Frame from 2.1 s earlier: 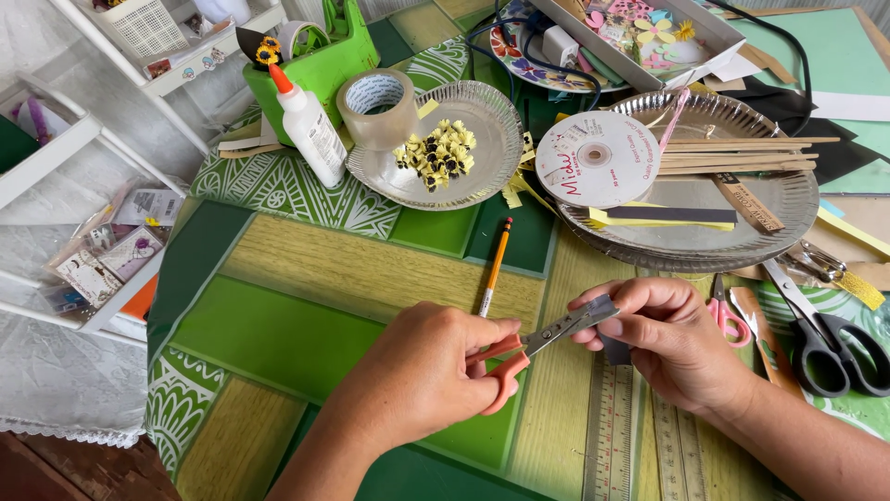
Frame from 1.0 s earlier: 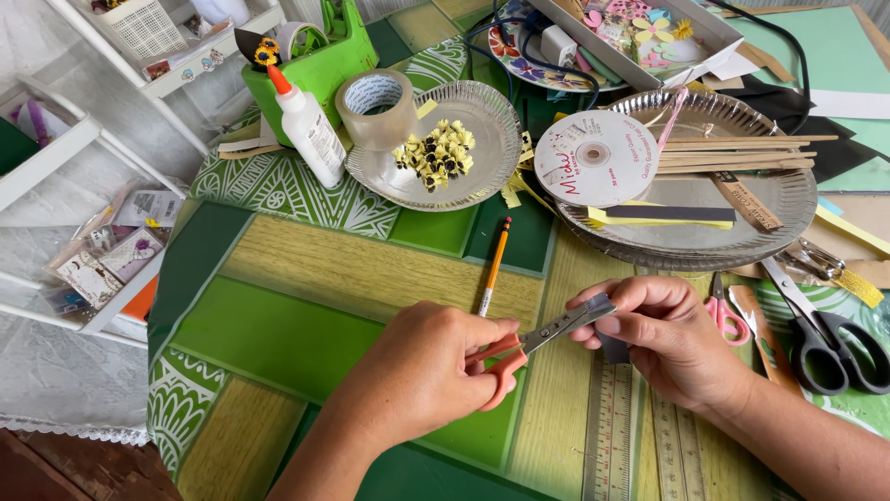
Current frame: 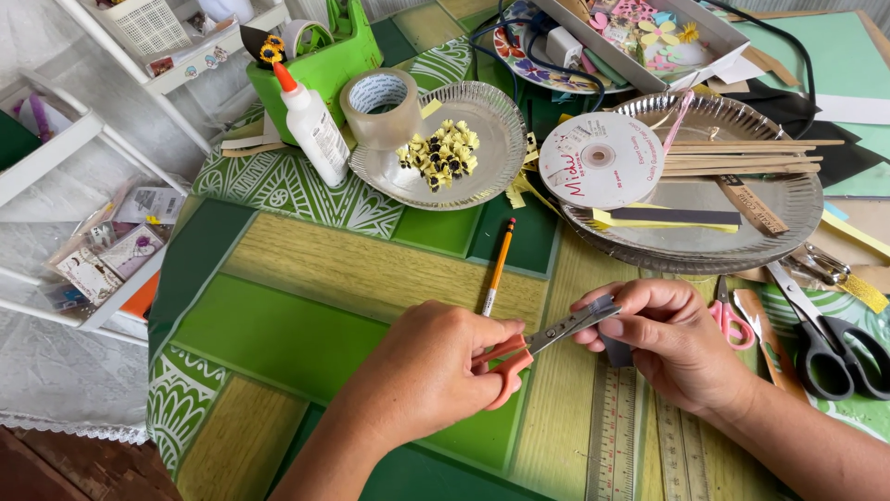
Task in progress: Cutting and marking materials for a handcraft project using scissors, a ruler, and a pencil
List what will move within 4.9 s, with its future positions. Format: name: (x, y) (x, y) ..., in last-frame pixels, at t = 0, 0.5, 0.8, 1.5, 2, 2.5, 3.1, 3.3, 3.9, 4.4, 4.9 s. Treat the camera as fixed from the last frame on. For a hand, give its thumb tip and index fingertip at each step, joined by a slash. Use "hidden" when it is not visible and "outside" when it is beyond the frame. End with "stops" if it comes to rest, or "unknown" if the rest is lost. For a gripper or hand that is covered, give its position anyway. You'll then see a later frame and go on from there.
left hand: (508, 376)/(527, 340) (505, 378)/(524, 342) (502, 377)/(521, 344) (503, 374)/(522, 350) (503, 377)/(522, 350) (504, 378)/(523, 345) (507, 379)/(525, 348) (507, 373)/(521, 358) (507, 376)/(520, 354) (507, 376)/(518, 364) (506, 379)/(523, 355)

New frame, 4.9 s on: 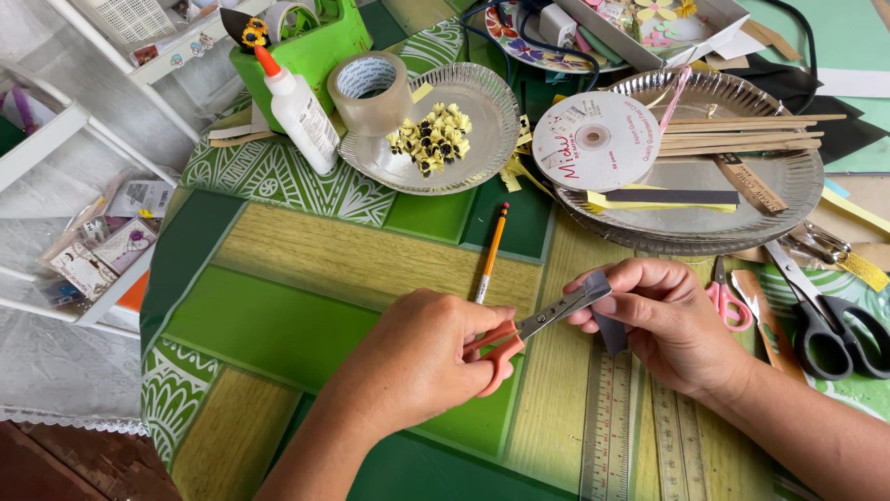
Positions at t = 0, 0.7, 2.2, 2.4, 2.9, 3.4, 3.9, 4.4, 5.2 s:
left hand: (498, 364)/(515, 339) (501, 355)/(515, 333) (497, 357)/(512, 333) (494, 364)/(511, 327) (502, 354)/(512, 336) (498, 361)/(511, 350) (494, 367)/(511, 330) (492, 363)/(500, 354) (496, 361)/(511, 340)

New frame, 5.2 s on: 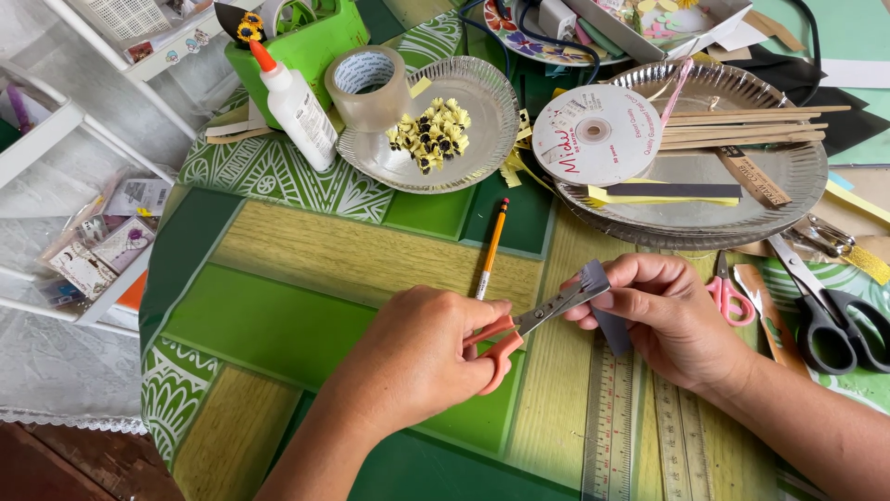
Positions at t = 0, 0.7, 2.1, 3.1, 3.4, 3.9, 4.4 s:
left hand: (496, 358)/(511, 336) (496, 361)/(511, 335) (499, 361)/(501, 356) (496, 360)/(508, 344) (499, 350)/(506, 340) (499, 358)/(508, 340) (495, 359)/(498, 355)

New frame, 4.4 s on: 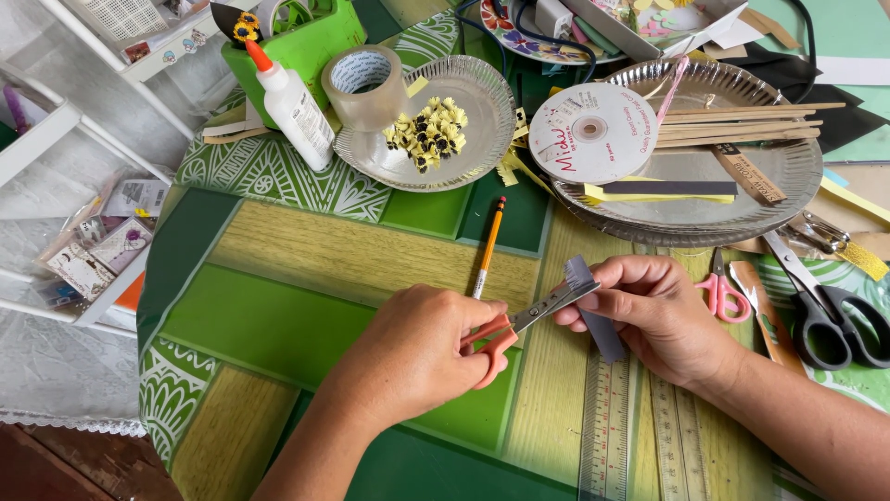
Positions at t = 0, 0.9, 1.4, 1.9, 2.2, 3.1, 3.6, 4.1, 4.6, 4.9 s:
orange-handled scissors: (516, 323) (518, 314) (528, 298) (580, 295) (571, 249) (565, 235) stops
dark gray paper strip: (594, 310) (596, 307) (605, 281) (651, 221) (621, 171) (627, 158) (620, 173) stops
left hand: (492, 357)/(495, 354) (505, 351)/(496, 361) (521, 322)/(525, 323) (606, 328)/(598, 278) (599, 274)/(580, 294) (581, 254)/(583, 249) (578, 255)/(574, 203) (575, 255)/(579, 257) (575, 257)/(578, 266) (577, 263)/(588, 254)
right hand: (589, 298)/(586, 300) (576, 294)/(577, 287) (590, 277)/(591, 272) (653, 270)/(616, 241) (610, 195)/(602, 201) (605, 178)/(622, 194) (593, 189)/(622, 214) stops

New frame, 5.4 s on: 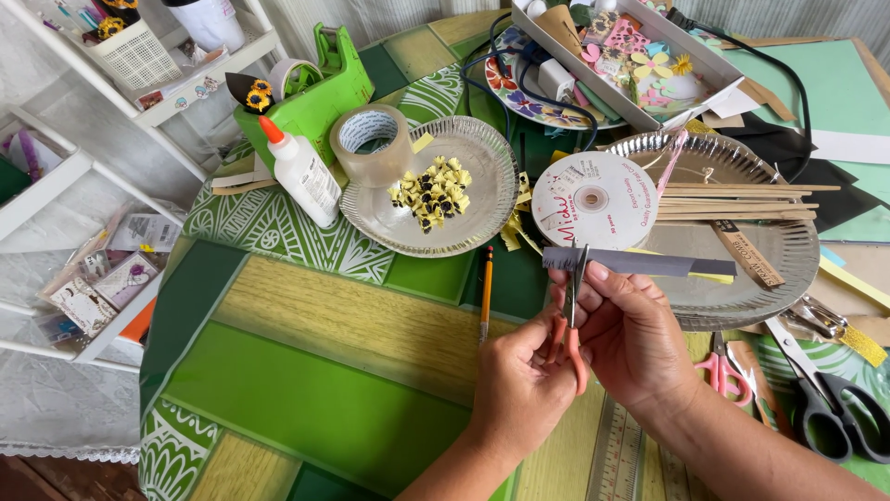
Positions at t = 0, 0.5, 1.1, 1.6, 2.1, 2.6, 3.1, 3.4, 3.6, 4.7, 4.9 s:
left hand: (575, 345)/(580, 355) (575, 340)/(587, 350) (579, 342)/(593, 331) (581, 347)/(591, 323) (579, 349)/(592, 332) (579, 344)/(593, 323) (581, 347)/(593, 335) (579, 345)/(593, 331) (582, 348)/(594, 332) (579, 352)/(588, 350) (580, 348)/(590, 338)

